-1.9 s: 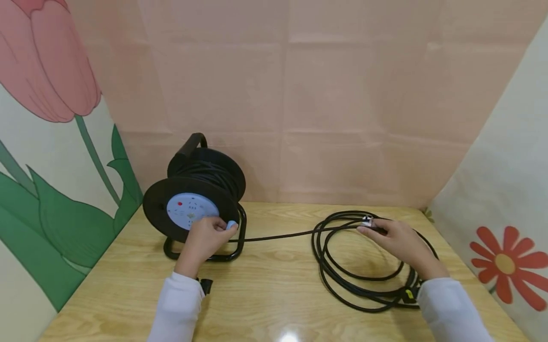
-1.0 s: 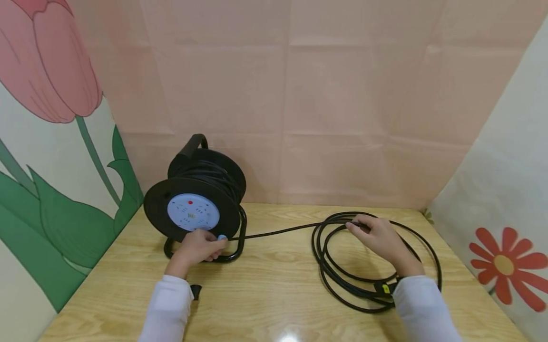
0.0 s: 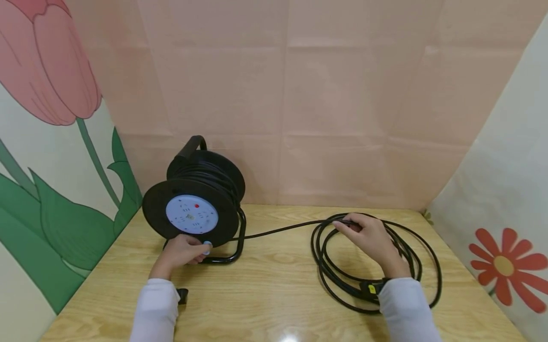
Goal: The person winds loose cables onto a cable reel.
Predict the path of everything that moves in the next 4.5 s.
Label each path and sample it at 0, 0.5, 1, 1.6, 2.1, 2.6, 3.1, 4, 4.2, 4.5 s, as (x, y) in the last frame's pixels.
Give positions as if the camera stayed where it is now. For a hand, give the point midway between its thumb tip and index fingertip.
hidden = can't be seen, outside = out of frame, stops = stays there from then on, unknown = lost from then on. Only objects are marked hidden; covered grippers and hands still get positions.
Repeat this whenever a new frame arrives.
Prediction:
left hand: (222, 251) (210, 251) (201, 250) (198, 248) (193, 245) (183, 239) (176, 231) (164, 215) (163, 211) unknown
right hand: (352, 227) (342, 224) (336, 227) (347, 229) (374, 213) (367, 210) (362, 218) (345, 217) (344, 217) unknown

